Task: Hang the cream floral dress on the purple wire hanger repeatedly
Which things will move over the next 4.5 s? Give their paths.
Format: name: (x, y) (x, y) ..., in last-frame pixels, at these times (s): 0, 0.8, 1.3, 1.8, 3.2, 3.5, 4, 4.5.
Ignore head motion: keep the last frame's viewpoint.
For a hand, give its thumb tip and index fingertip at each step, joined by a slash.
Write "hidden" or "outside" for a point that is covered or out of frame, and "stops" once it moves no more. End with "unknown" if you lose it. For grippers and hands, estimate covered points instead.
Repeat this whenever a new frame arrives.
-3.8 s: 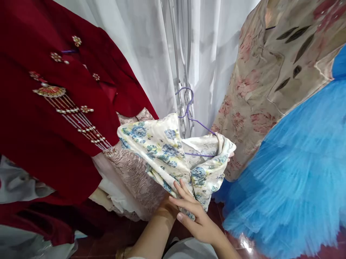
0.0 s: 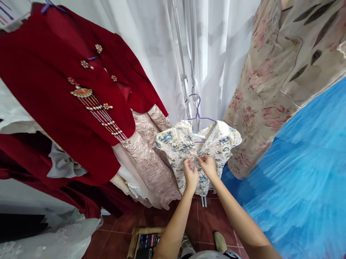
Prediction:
cream dress with blue floral print: (198, 151) (198, 151) (196, 154) (202, 156) (194, 158) (202, 174) (226, 207) (235, 180)
left hand: (194, 166)/(191, 160) (199, 163)/(200, 163) (206, 174)/(205, 177) (194, 134)/(194, 126) unknown
right hand: (197, 156)/(198, 159) (199, 158)/(200, 163) (198, 125)/(200, 131) (203, 131)/(203, 134) (195, 167)/(198, 171) (204, 177)/(207, 180) (226, 192)/(224, 189) (247, 142)/(246, 141)

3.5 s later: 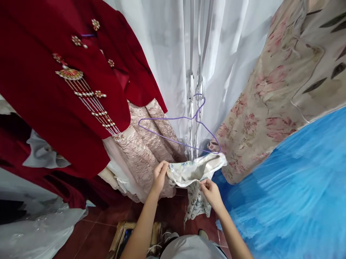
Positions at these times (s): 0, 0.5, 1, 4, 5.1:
cream dress with blue floral print: (197, 178) (218, 217) (230, 188) (189, 164) (196, 156)
left hand: (168, 163)/(169, 170) (217, 204)/(219, 195) (190, 193)/(191, 192) (176, 179)/(176, 182) (200, 172)/(201, 171)
right hand: (198, 182)/(200, 184) (220, 201)/(217, 197) (247, 151)/(246, 149) (202, 188)/(200, 187) (202, 172)/(201, 174)

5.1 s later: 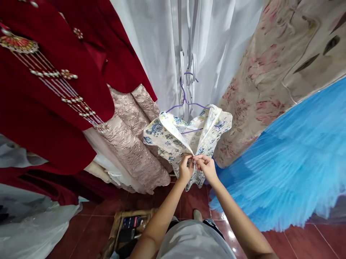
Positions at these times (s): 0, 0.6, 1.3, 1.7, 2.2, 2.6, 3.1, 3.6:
cream dress with blue floral print: (188, 144) (189, 146) (183, 146) (180, 145) (189, 148) (189, 142) (183, 175) (201, 177)
left hand: (192, 160)/(194, 158) (189, 167)/(192, 164) (184, 169)/(186, 170) (175, 161)/(178, 161) (185, 115)/(187, 116) (125, 116)/(125, 116) (177, 148)/(180, 148) (188, 174)/(188, 175)
right hand: (194, 159)/(194, 161) (191, 166)/(194, 167) (188, 128)/(189, 132) (182, 118)/(182, 121) (187, 121)/(189, 126) (184, 151)/(185, 154) (177, 167)/(179, 162) (211, 148)/(209, 151)

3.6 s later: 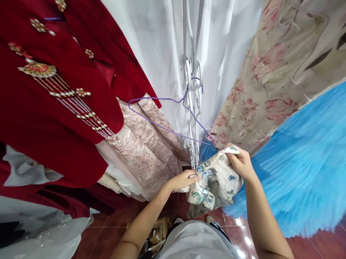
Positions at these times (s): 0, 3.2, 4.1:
cream dress with blue floral print: (216, 181) (197, 149) (195, 145)
left hand: (202, 179)/(202, 180) (185, 180)/(187, 185) (193, 166)/(194, 166)
right hand: (224, 151)/(222, 154) (198, 162)/(198, 161) (191, 164)/(191, 170)

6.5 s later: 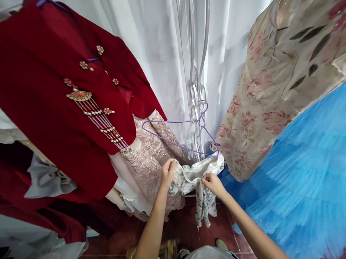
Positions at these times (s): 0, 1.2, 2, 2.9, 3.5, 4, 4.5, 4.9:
cream dress with blue floral print: (198, 178) (234, 178) (201, 166) (206, 195) (201, 177) (201, 161) (200, 157) (203, 152)
purple wire hanger: (194, 126) (194, 126) (194, 126) (183, 138) (191, 130) (198, 122) stops
left hand: (176, 162)/(178, 164) (212, 180)/(211, 182) (173, 132)/(174, 122) (189, 144)/(190, 144) unknown
right hand: (201, 181)/(204, 184) (227, 126)/(227, 128) (229, 132)/(224, 134) (272, 227)/(239, 215) (224, 230)/(215, 234) (205, 174)/(203, 173) (196, 155)/(198, 159) (201, 167)/(204, 174)

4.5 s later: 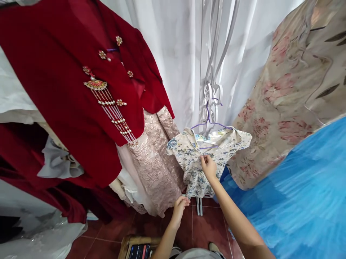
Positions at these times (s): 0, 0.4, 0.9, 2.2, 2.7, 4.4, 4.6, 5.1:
cream dress with blue floral print: (204, 158) (209, 154) (207, 166) (212, 157) (209, 176) (232, 190) (223, 185) (187, 166)
left hand: (188, 197)/(188, 201) (205, 171)/(206, 168) (201, 182)/(202, 184) (180, 116)/(180, 121) (169, 158)/(167, 163) unknown
right hand: (201, 156)/(203, 160) (206, 169)/(208, 176) (204, 138)/(206, 144) (205, 156)/(210, 162) (214, 182)/(219, 187) (235, 151)/(233, 152) (235, 147)/(234, 143) (217, 141)/(220, 148)

